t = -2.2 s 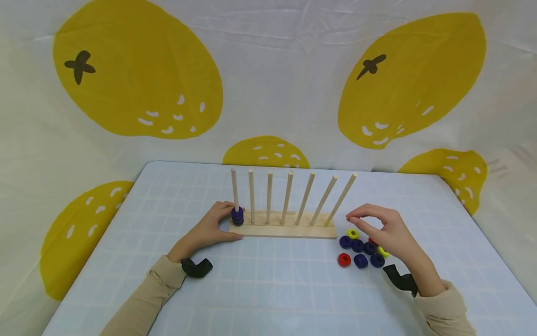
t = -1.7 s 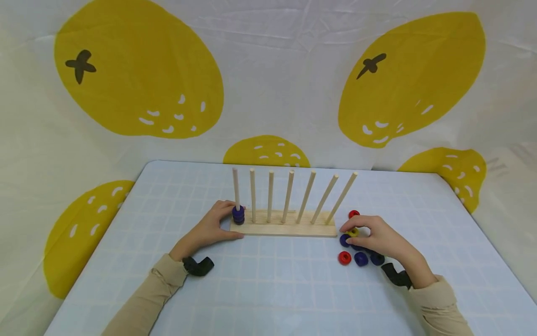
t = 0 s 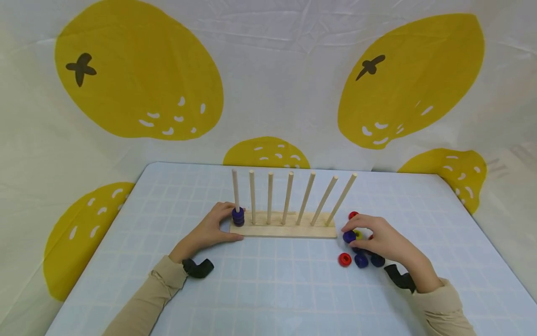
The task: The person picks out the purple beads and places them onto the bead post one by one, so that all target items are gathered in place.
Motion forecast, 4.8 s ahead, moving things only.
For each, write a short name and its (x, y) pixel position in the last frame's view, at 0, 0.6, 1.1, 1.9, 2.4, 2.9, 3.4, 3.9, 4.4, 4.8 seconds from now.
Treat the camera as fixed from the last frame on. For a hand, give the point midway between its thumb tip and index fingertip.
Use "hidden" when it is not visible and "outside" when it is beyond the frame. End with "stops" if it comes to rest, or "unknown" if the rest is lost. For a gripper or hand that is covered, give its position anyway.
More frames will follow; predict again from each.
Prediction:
purple bead: (349, 237) (354, 226) (359, 210) (350, 182) (328, 163) (305, 150) (275, 145) (251, 147) (236, 157) (235, 169)
right hand: (347, 242) (353, 230) (357, 215) (348, 187) (327, 167) (304, 154) (273, 147) (249, 147) (233, 158) (232, 168)

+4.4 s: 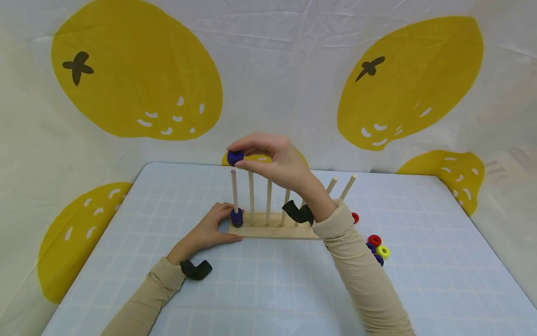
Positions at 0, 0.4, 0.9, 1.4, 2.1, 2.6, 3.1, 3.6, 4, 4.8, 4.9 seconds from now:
purple bead: (235, 158) (234, 169) (236, 208) stops
right hand: (232, 159) (230, 169) (229, 172) (230, 167) (255, 159) (291, 156) (324, 164) (353, 185) (363, 205) (358, 248) (357, 249)

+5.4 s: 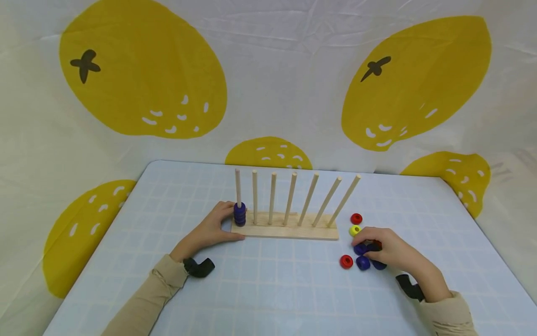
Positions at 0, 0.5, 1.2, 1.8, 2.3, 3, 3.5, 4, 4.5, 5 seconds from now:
purple bead: (360, 249) (360, 249) (362, 238) (361, 229) (358, 217) (351, 200) (343, 187) (329, 171) (306, 159) (281, 145)
right hand: (358, 252) (358, 252) (360, 243) (359, 233) (358, 223) (349, 207) (340, 191) (326, 175) (302, 161) (276, 146)

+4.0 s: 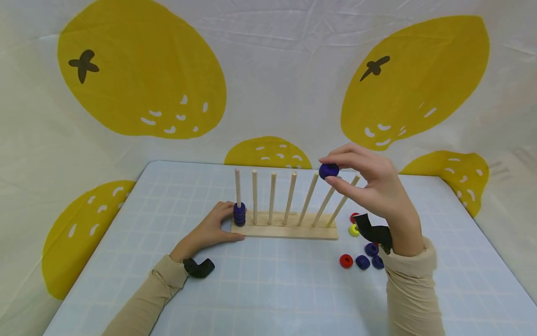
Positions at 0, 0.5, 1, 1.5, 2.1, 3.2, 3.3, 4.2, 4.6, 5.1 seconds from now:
purple bead: (329, 171) (306, 158) (281, 145) (255, 148) (243, 163) (239, 203) stops
right hand: (326, 175) (302, 161) (276, 146) (252, 148) (240, 162) (235, 170) (235, 168) (261, 163) (280, 166) (313, 169)

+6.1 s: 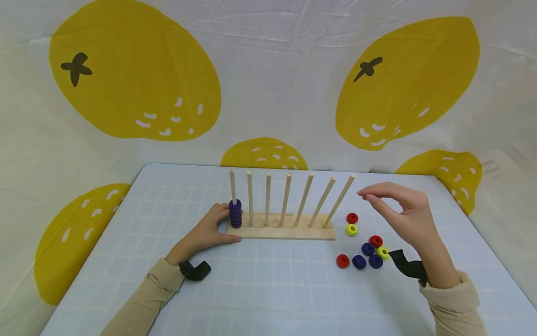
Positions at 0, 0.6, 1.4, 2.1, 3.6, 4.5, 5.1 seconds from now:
purple bead: (368, 249) (368, 249) (367, 250) (367, 248) (365, 240) (363, 227) (361, 220)
right hand: (367, 199) (367, 233) (366, 252) (367, 251) (364, 244) (363, 233) (361, 226)

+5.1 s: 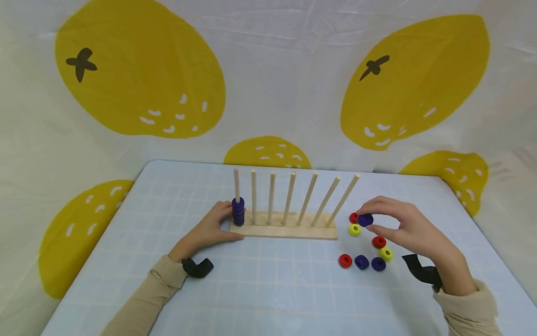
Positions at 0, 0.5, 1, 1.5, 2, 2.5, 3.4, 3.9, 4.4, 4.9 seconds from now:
purple bead: (365, 219) (360, 211) (349, 190) (326, 171) (289, 156) (251, 150) (236, 168) (239, 197) stops
right hand: (365, 226) (359, 215) (346, 196) (320, 175) (284, 159) (251, 152) (234, 169) (235, 169) (239, 158) (265, 156)

